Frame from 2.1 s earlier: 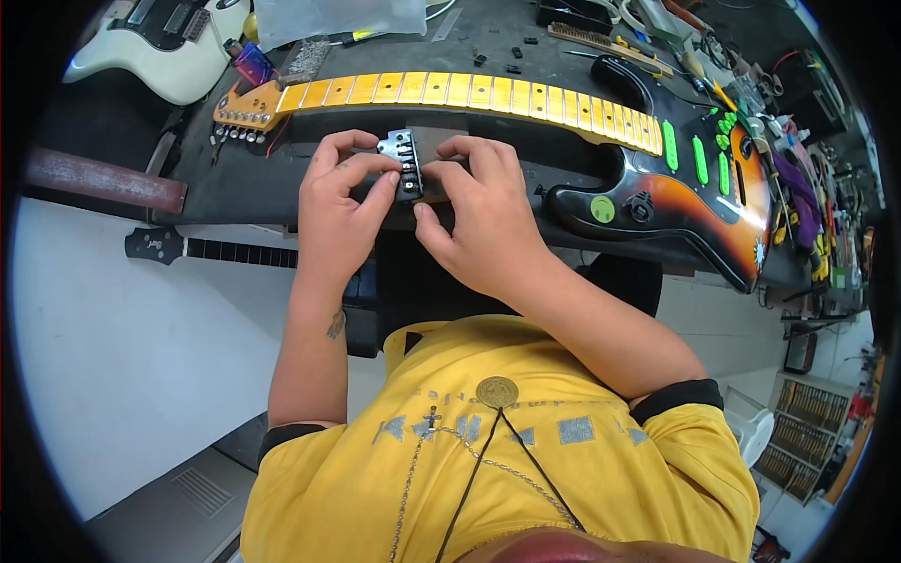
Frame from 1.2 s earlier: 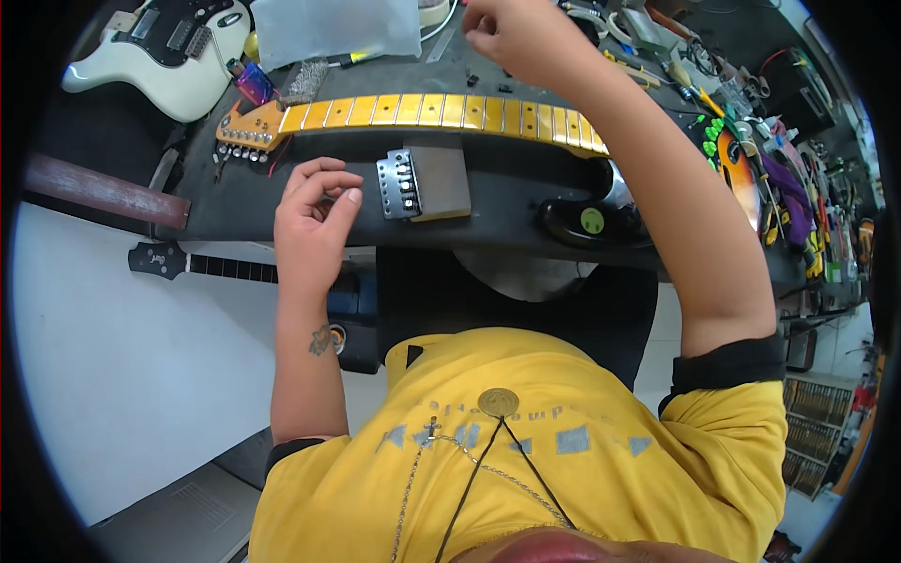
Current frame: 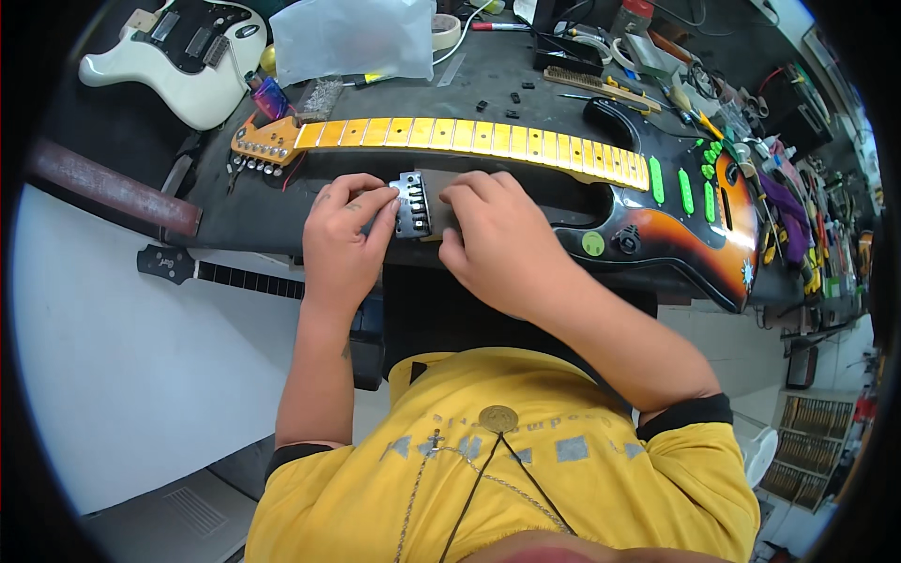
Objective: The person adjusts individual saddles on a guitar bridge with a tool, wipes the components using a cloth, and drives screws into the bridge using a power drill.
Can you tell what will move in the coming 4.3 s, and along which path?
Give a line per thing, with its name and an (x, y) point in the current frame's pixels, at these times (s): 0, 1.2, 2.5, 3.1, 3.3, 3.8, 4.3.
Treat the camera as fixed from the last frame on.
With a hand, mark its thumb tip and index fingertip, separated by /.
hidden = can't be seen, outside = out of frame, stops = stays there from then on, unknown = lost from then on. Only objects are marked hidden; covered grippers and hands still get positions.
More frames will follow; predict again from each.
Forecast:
left hand: (388, 201)/(391, 186) (389, 206)/(401, 191) (354, 216)/(365, 198) (348, 211)/(351, 197) (361, 179)/(353, 154) (392, 179)/(391, 172) (399, 192)/(398, 182)
right hand: (455, 235)/(456, 212) (448, 241)/(442, 208) (505, 73)/(502, 64) (451, 64)/(449, 59) (401, 112)/(401, 106) (419, 176)/(431, 174) (442, 227)/(445, 205)

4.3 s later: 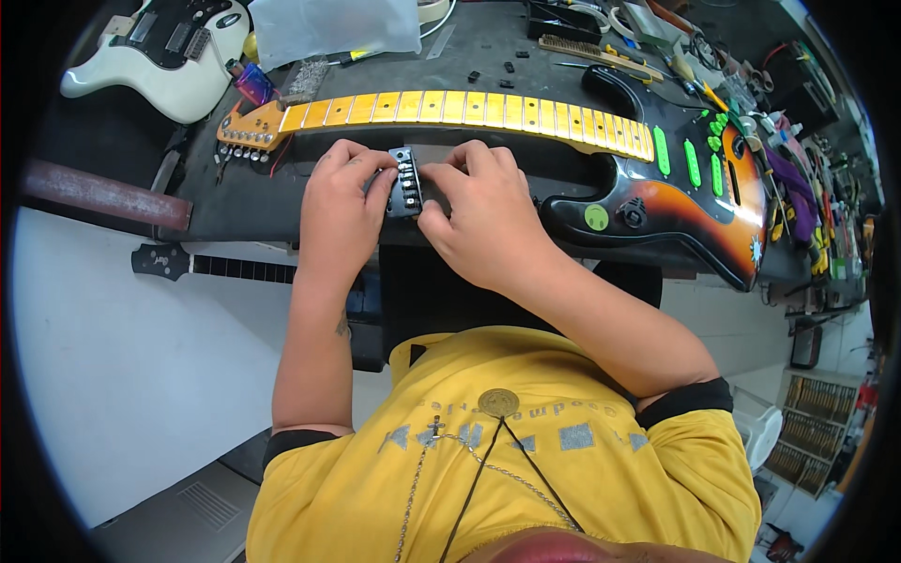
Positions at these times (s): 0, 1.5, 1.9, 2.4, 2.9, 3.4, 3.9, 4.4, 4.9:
left hand: (388, 171)/(387, 161) (350, 172)/(349, 168) (388, 153)/(393, 144) (383, 162)/(382, 154) (387, 161)/(387, 153) (393, 158)/(394, 152) (387, 163)/(390, 153) (360, 156)/(362, 146) (342, 154)/(342, 147)
right hand: (435, 205)/(437, 182) (465, 28)/(461, 21) (420, 161)/(416, 148) (407, 219)/(428, 160) (406, 222)/(424, 162) (408, 221)/(424, 162) (409, 222)/(425, 162) (425, 231)/(430, 161) (485, 82)/(473, 76)

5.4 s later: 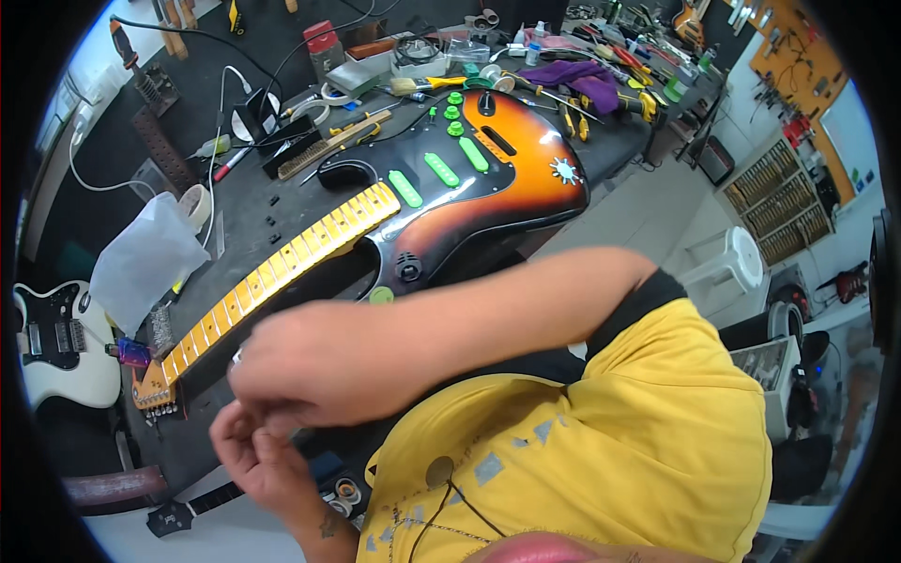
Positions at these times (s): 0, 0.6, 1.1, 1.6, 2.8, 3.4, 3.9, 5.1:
purple cloth: (574, 80) (550, 77) (596, 57) (504, 273) (443, 366) (438, 368) (414, 361) (624, 25)
small black bridge saddle: (278, 295) (347, 382) (361, 378) (434, 315) hidden (409, 396) hidden (399, 395)
left hand: (253, 427)/(244, 413) (352, 391)/(340, 369) (353, 381)/(356, 370) (421, 320)/(438, 308) (425, 387)/(420, 380) (406, 401)/(403, 397) (394, 382)/(403, 377) (394, 400)/(388, 389)
right hand: (282, 426)/(271, 399) (557, 60)/(565, 51) (646, 40)/(648, 47) (484, 356)/(482, 342) (433, 380)/(422, 360) (415, 378)/(403, 363) (418, 376)/(388, 364) outside

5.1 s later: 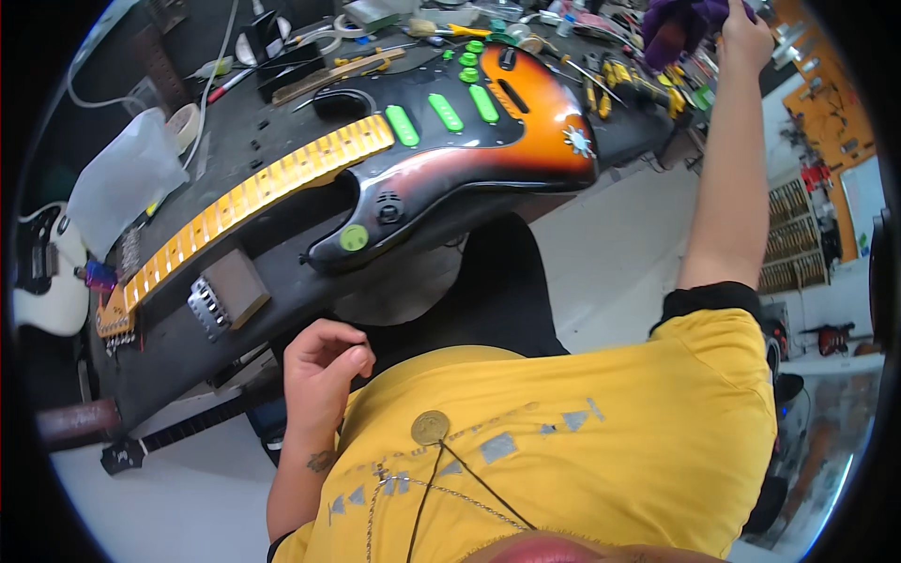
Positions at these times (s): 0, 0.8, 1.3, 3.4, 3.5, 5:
purple cloth: (681, 25) (617, 63) stops
yellow-handled screwdriver: (335, 84) (335, 84) (309, 51) (284, 259) stops
small black bridge saddle: (366, 345) (311, 344) (210, 341) (224, 320) stops
left hand: (360, 350)/(355, 337) (316, 359)/(301, 334) (211, 352)/(202, 344) (225, 333)/(215, 326) stops
right hand: (738, 4)/(747, 8) (378, 58)/(367, 54) (320, 56)/(314, 50) (293, 254)/(285, 250) stops

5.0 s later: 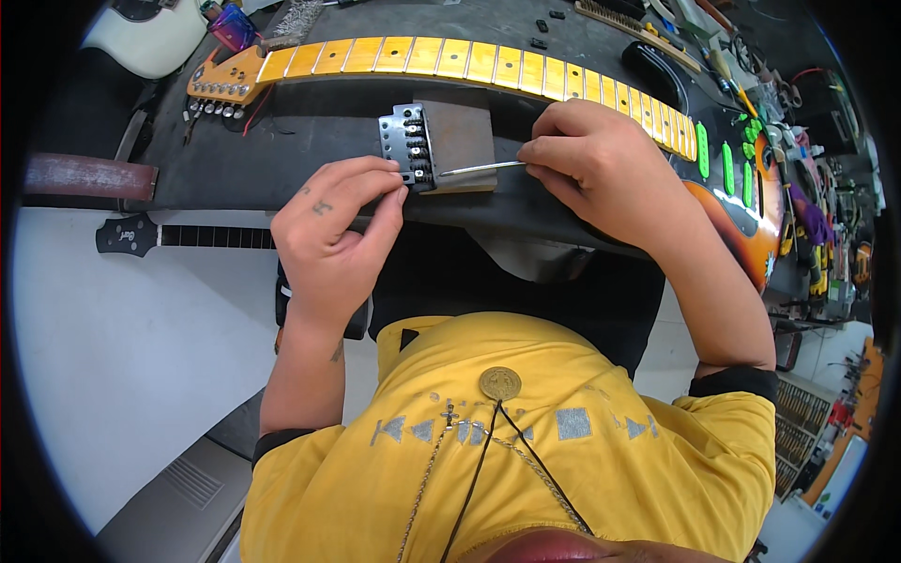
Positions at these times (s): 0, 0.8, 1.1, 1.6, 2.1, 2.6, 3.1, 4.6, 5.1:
yellow-handled screwdriver: (515, 163) (512, 165) (513, 164) (508, 165) (504, 166) (494, 162) stops
small black bridge saddle: (408, 177) (408, 177) (407, 177) (398, 180) (395, 180) (392, 180) (389, 180) (393, 183) (398, 183)

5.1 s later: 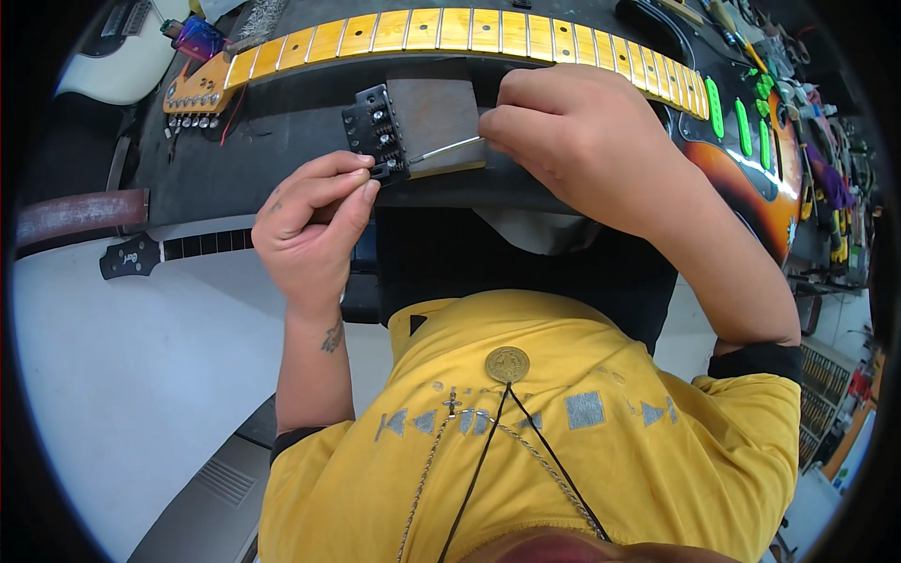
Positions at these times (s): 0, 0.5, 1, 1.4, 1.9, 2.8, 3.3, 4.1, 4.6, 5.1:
yellow-handled screwdriver: (476, 139) (469, 144) (468, 148) (464, 143) (452, 147) (443, 148) (443, 150) (455, 131) (474, 158) (647, 59)
small black bridge saddle: (380, 170) (375, 170) (377, 170) (376, 169) (376, 167) hidden hidden (382, 165) (398, 160) (388, 162)
right hand: (526, 145)/(522, 134) (506, 146)/(511, 138) (511, 152)/(510, 145) (509, 152)/(509, 142) (493, 153)/(490, 140) (490, 152)/(485, 143) (486, 154)/(481, 144) (476, 153)/(474, 126) (481, 158)/(481, 140) outside

